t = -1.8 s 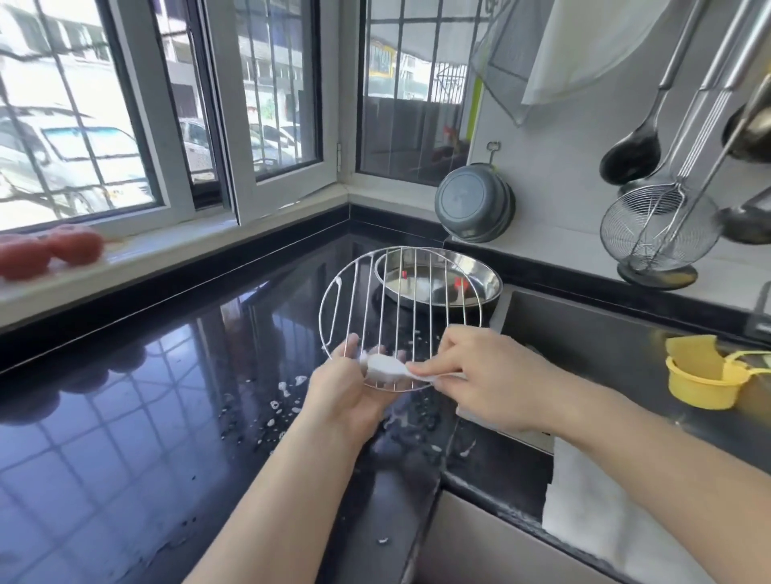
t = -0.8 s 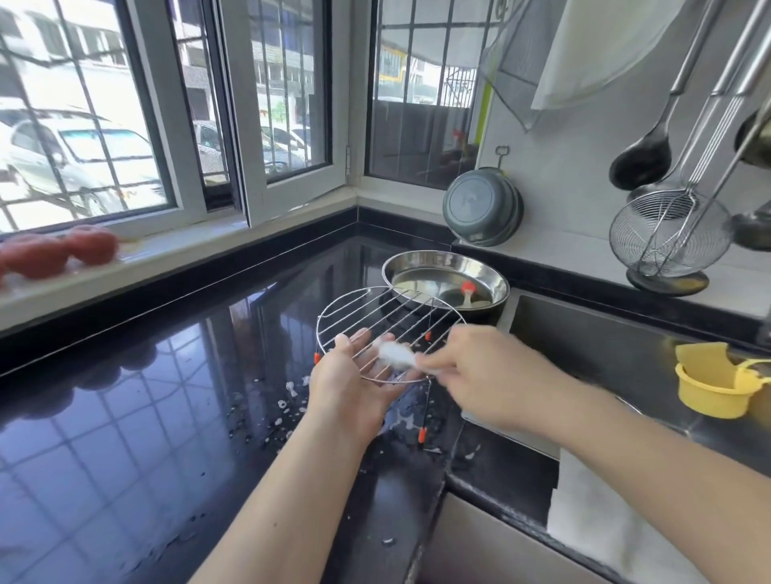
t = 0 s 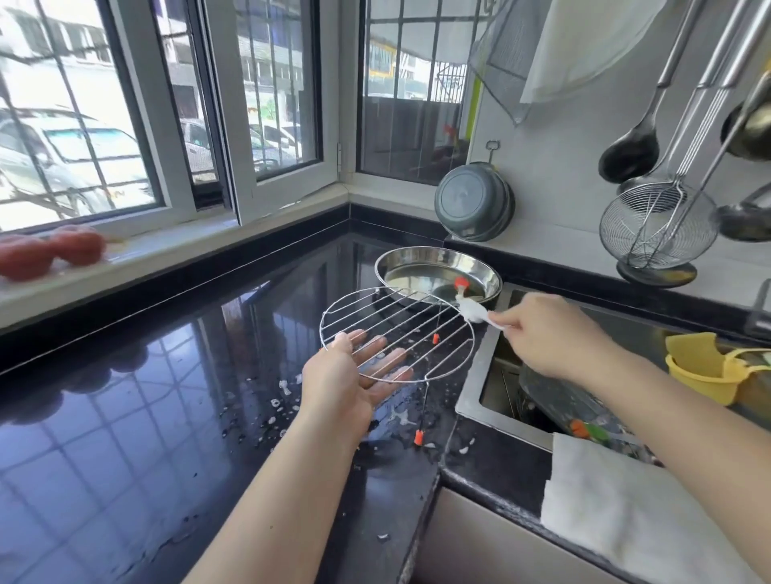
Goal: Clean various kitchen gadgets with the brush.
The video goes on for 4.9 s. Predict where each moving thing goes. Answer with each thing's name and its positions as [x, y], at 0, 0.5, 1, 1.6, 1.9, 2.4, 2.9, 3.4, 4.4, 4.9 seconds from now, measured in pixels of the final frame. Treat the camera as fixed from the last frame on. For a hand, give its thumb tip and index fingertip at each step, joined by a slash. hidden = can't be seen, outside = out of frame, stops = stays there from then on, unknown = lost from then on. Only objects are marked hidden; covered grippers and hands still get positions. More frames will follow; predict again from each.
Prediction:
round wire steaming rack: [396, 335] [380, 331] [381, 330] [373, 325] [372, 324] [379, 336] [385, 340] [386, 341] [382, 356] [405, 352]
small white cleaning brush: [484, 317] [424, 375] [399, 373] [411, 373] [461, 337] [465, 361] [477, 341] [425, 337] [317, 330] [459, 397]
left hand: [345, 339]/[369, 338] [324, 337]/[347, 329] [330, 337]/[353, 332] [338, 330]/[358, 340] [333, 348]/[351, 356] [318, 341]/[331, 353] [319, 337]/[320, 352] [321, 337]/[320, 355] [337, 340]/[342, 347] [347, 349]/[357, 351]
right hand: [505, 317]/[474, 311] [451, 380]/[413, 367] [436, 387]/[397, 359] [438, 384]/[407, 365] [485, 347]/[454, 328] [496, 376]/[459, 356] [509, 353]/[474, 336] [435, 303]/[434, 317] [353, 331]/[322, 333] [495, 412]/[456, 396]

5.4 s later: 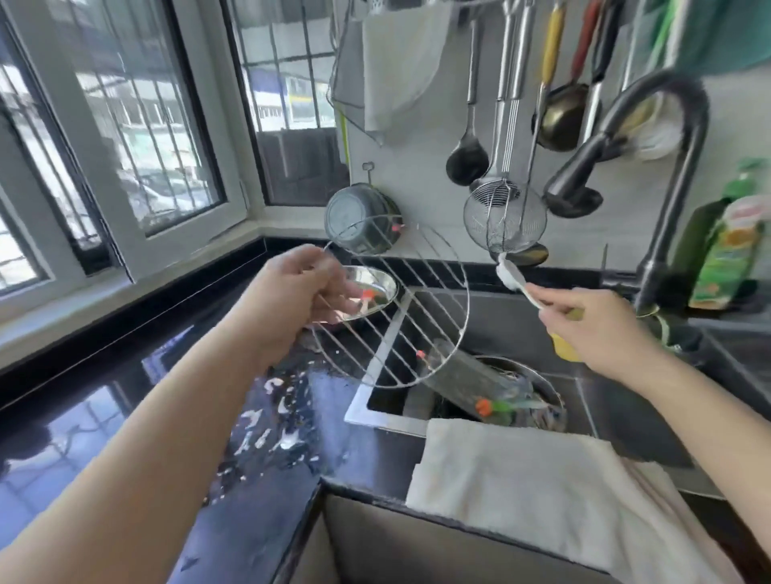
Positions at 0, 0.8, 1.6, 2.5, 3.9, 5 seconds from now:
round wire steaming rack: [389, 303] [472, 404] [458, 418] stops
small white cleaning brush: [520, 284] [538, 324] [452, 305] [419, 297] [519, 338] [508, 345]
red-tipped silicone basting brush: [366, 300] [366, 300] [366, 300] [368, 299] [494, 348] [501, 337]
left hand: [331, 264]/[340, 275] [407, 382]/[430, 397] [359, 327]/[373, 333] [364, 303]/[354, 302] [490, 350]/[500, 348] [490, 356]/[500, 349]
right hand: [540, 309]/[520, 285] [553, 343]/[541, 321] [472, 312]/[451, 298] [436, 303]/[415, 293] [541, 349]/[523, 328] [533, 355]/[512, 338]

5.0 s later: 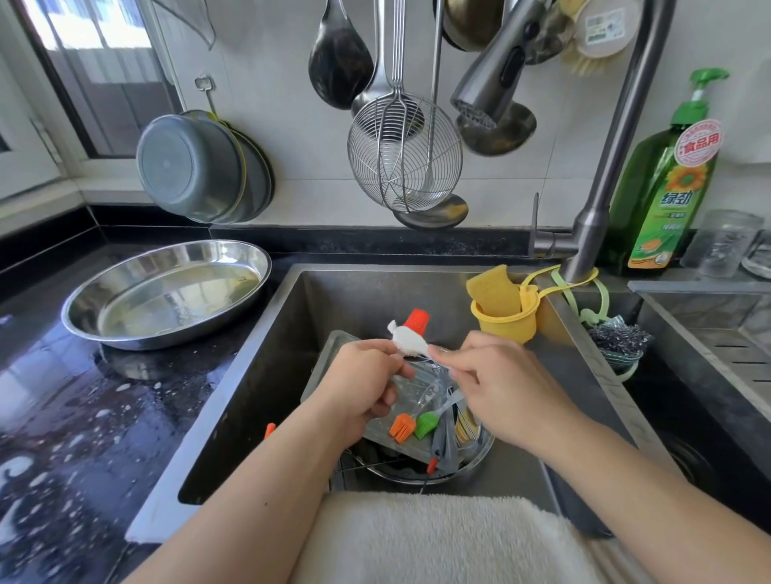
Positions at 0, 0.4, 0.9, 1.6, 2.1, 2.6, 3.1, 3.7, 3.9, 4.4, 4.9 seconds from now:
small white cleaning brush: [419, 346] [428, 330] [413, 332] [410, 334] [437, 316] [445, 313] [439, 306] [415, 341] [432, 314] [407, 339] [410, 330]
red-tipped silicone basting brush: [412, 330] [415, 330] [406, 306] [401, 305] [419, 322] [391, 332] [415, 330] [412, 316] [411, 320] [393, 302] [396, 303]
left hand: [395, 363]/[409, 351] [409, 373]/[432, 347] [388, 318]/[426, 305] [349, 293]/[419, 305] [420, 346]/[440, 323] [390, 348]/[409, 356] [409, 348]/[436, 345] [410, 354]/[436, 338] [424, 365]/[446, 325] [342, 289]/[419, 301] [334, 287]/[418, 299]
right hand: [454, 358]/[424, 334] [458, 349]/[430, 325] [443, 359]/[418, 334] [442, 357]/[416, 334] [465, 334]/[441, 310] [472, 338]/[457, 304] [467, 333]/[442, 304] [449, 360]/[418, 333] [460, 341]/[434, 313] [440, 362]/[409, 336] [445, 354]/[415, 329]

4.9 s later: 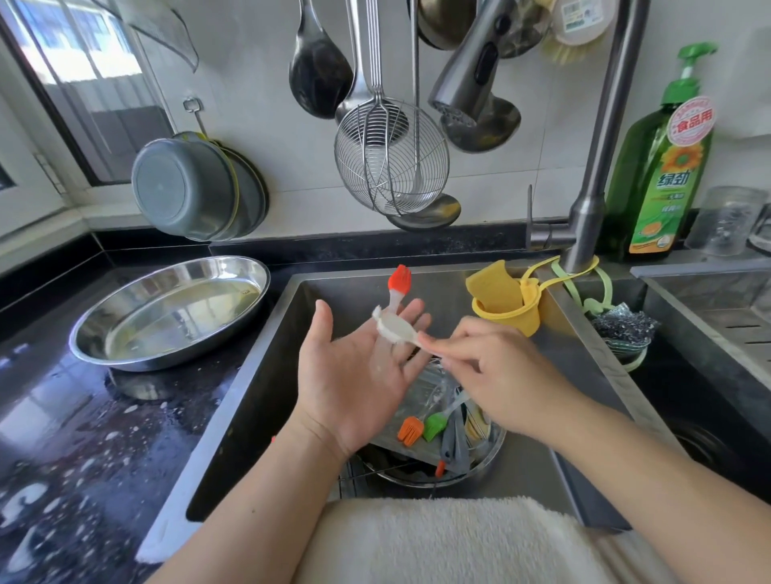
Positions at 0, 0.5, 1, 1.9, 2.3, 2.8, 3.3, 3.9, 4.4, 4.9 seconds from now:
small white cleaning brush: [407, 334] [447, 305] [446, 322] [340, 282] [322, 287] [378, 301] [457, 316] [455, 318] [457, 316] [428, 331]
red-tipped silicone basting brush: [393, 307] [419, 325] [414, 338] [437, 404] stops
yellow-tipped silicone basting brush: hidden hidden hidden hidden hidden [230, 281] [413, 346] [419, 345] [419, 360] [408, 338]
shallow stainless steel bowl: [171, 312] [171, 312] [171, 312] [171, 312] [171, 312] [88, 395] [124, 389] stops
left hand: [328, 296]/[413, 302] [409, 345]/[428, 336] [401, 361]/[421, 349] [308, 308]/[322, 317] [190, 344]/[176, 349] [229, 288]/[230, 316] [408, 359]/[426, 364] [412, 352]/[434, 357] [427, 377]/[447, 356] [410, 381]/[439, 314]
right hand: [444, 355]/[412, 332] [474, 326]/[450, 300] [475, 339]/[447, 319] [361, 292]/[339, 272] [349, 296]/[321, 281] [409, 313]/[378, 295] [485, 332]/[455, 301] [482, 337]/[455, 309] [484, 337]/[457, 306] [460, 355]/[431, 324]

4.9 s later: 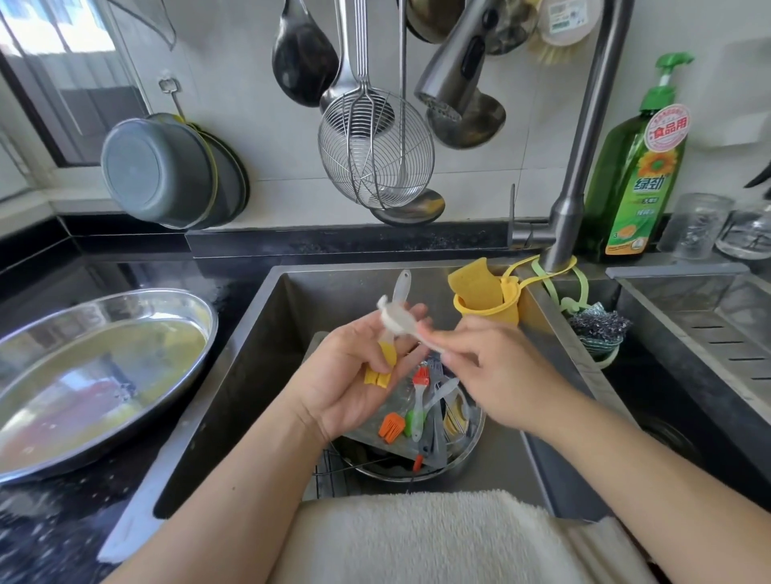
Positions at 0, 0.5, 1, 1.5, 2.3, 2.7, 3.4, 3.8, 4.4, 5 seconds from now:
small white cleaning brush: [410, 326] [405, 331] [380, 373] [417, 339] [420, 327] [445, 302] [410, 328] [379, 369] [381, 375] [407, 356]
yellow-tipped silicone basting brush: [389, 332] [383, 328] [351, 328] [359, 336] [392, 346] [398, 346] [385, 342] [380, 341] [375, 325] [395, 351]
left hand: [390, 376]/[421, 309] [386, 352]/[402, 296] [358, 323]/[373, 306] [359, 324]/[375, 316] [399, 356]/[425, 326] [405, 351]/[424, 322] [388, 368]/[422, 316] [343, 296]/[408, 316] [373, 330]/[396, 323] [400, 370]/[424, 352]
right hand: [441, 350]/[413, 319] [441, 351]/[409, 322] [419, 383]/[380, 363] [450, 358]/[422, 326] [453, 345]/[424, 309] [472, 325]/[449, 288] [447, 345]/[416, 312] [415, 382]/[379, 355] [416, 394]/[377, 370] [441, 371]/[404, 342]

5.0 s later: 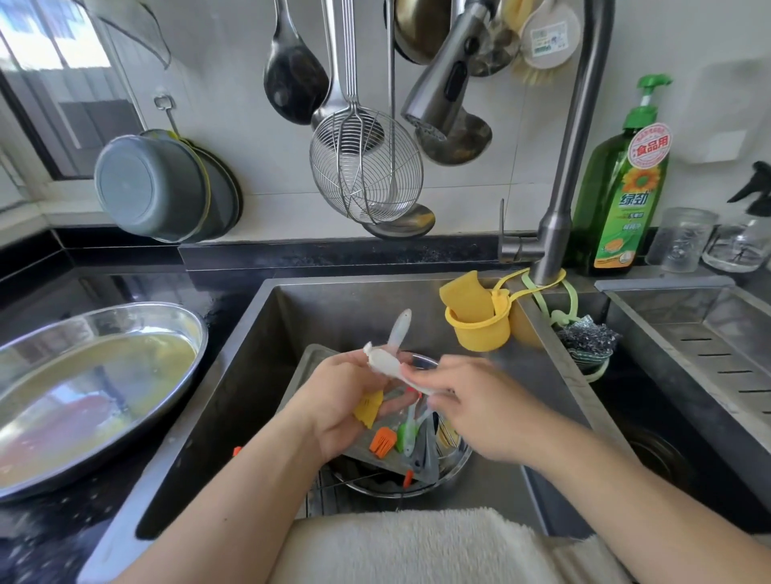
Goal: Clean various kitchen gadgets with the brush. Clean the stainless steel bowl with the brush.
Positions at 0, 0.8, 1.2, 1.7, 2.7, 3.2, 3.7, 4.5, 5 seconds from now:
small white cleaning brush: [396, 370] [420, 355] [239, 377] [325, 343] [465, 331] [398, 309] [443, 323] [312, 339] [350, 314]
yellow-tipped silicone basting brush: [385, 365] [377, 423] [377, 423] [377, 423] [377, 423] [377, 423] [377, 423] hidden hidden
shallow stainless steel bowl: [79, 395] [79, 395] [79, 395] [72, 388] [347, 354] [350, 363] [370, 328] [400, 346] [399, 365]
left hand: [389, 384]/[414, 366] [354, 384]/[366, 366] [24, 507]/[10, 540] outside [247, 365]/[248, 358] [265, 351]/[259, 356] [295, 337]/[318, 321] [292, 342]/[306, 313] [299, 342]/[314, 307]
right hand: [431, 385]/[394, 356] [452, 367]/[421, 341] [277, 387]/[238, 369] [363, 359]/[329, 334] [499, 354]/[468, 317] [420, 336]/[401, 300] [461, 344]/[445, 315] [338, 351]/[293, 333] [370, 322]/[345, 305]

